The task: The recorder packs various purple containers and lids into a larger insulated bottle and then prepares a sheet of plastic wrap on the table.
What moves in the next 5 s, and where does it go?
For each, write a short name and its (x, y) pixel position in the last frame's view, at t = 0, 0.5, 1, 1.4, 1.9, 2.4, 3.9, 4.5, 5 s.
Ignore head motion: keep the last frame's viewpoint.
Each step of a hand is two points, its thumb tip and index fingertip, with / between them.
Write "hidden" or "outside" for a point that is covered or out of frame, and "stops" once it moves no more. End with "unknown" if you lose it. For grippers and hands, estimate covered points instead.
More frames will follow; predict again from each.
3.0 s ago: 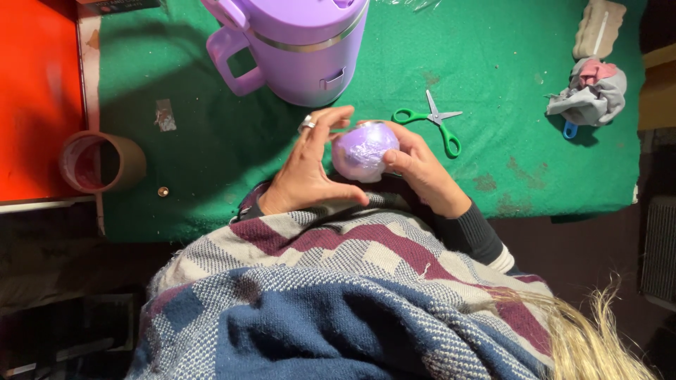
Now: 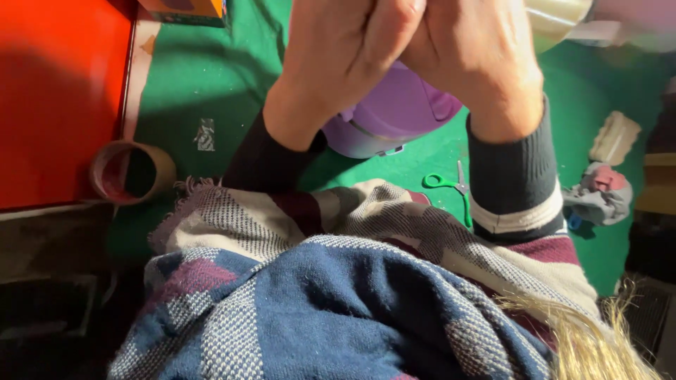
purple insulated jug with handle: (386, 114) (386, 114) (386, 114) (386, 114) (386, 114) (386, 114) (386, 114) (351, 54) (223, 30)
green-handled scissors: (457, 189) (457, 189) (457, 189) (457, 189) (458, 138) (336, 172) (269, 85) stops

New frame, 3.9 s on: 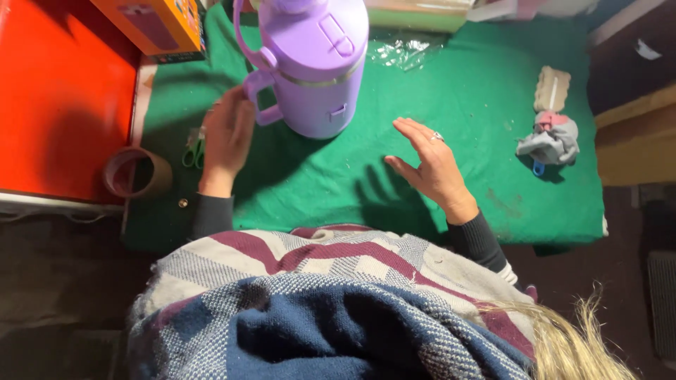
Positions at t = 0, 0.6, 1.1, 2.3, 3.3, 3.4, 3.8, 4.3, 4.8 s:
purple insulated jug with handle: (314, 72) (293, 94) (170, 82) (147, 63) stops
plastic-wrapped purple cup: (296, 4) (257, 11) (80, 10) (59, 1) stops
clear plastic wrap sheet: (404, 53) (404, 53) (404, 53) (354, 33) (357, 26) (356, 26) (359, 25) (363, 24) (374, 26)
roll of plastic wrap: (407, 16) (407, 16) (407, 16) (407, 16) hidden hidden hidden hidden (358, 14)
left hand: (249, 103)/(242, 86) (233, 104)/(233, 116) (125, 117)/(126, 113) (319, 83)/(308, 59) (338, 62)/(286, 13) (320, 52)/(272, 10) (276, 20)/(278, 12) (271, 25)/(275, 20) (276, 34)/(282, 29)
right hand: (389, 160)/(397, 124) (385, 164)/(396, 130) (385, 165)/(394, 135) (430, 63)/(430, 60) (436, 52)/(436, 51) (436, 51)/(436, 51) (436, 50)/(438, 50) (450, 49)/(449, 46) (472, 45)/(470, 44)

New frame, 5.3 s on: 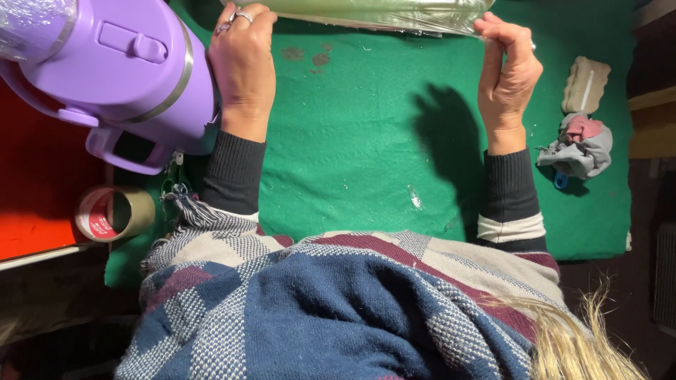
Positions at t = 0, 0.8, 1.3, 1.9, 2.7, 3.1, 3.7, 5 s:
clear plastic wrap sheet: (375, 21) (391, 38) (379, 61) (375, 83) (345, 128) (345, 127) (348, 127) (346, 109)
roll of plastic wrap: (359, 5) (358, 9) (360, 5) hidden hidden hidden hidden (418, 7)
left hand: (260, 28)/(269, 17) (253, 55)/(264, 46) (264, 101)/(270, 91) (266, 126)/(266, 124) (269, 188)/(272, 183) (267, 195)/(267, 196) (271, 182)/(260, 168) (256, 197)/(244, 190)
right hand: (490, 32)/(488, 31) (553, 47)/(546, 47) (533, 98)/(529, 103) (515, 129)/(515, 133) (431, 203)/(425, 199) (430, 211)/(424, 204) (431, 222)/(435, 212) (284, 113)/(275, 65)

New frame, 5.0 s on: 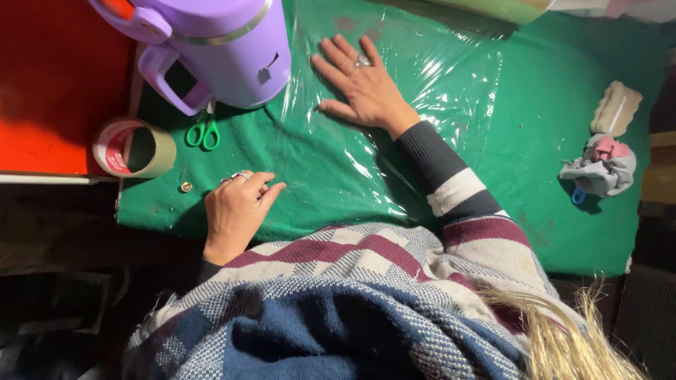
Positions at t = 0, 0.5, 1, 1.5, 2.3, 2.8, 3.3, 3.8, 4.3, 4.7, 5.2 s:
clear plastic wrap sheet: (386, 111) (391, 119) (396, 125) (390, 110) (389, 126) (385, 125) (389, 127) (390, 134) (395, 135) stops
left hand: (281, 188)/(270, 179) (262, 170)/(252, 167) (386, 89)/(364, 15) (392, 70)/(376, 16) (384, 113)/(373, 61) (382, 117)/(366, 61) (380, 118)/(362, 64) (365, 156)/(354, 99) (350, 190)/(344, 132) (338, 209)/(330, 149) (306, 219)/(298, 184)
right hand: (320, 105)/(318, 54) (306, 177)/(292, 127) (299, 224)/(281, 187) (314, 227)/(319, 221) (386, 53)/(384, 13) (371, 65)/(397, 31) (405, 84)/(438, 50) (404, 148)/(427, 100) (418, 204)/(427, 150) (431, 230)/(441, 179) (471, 270)/(474, 230)

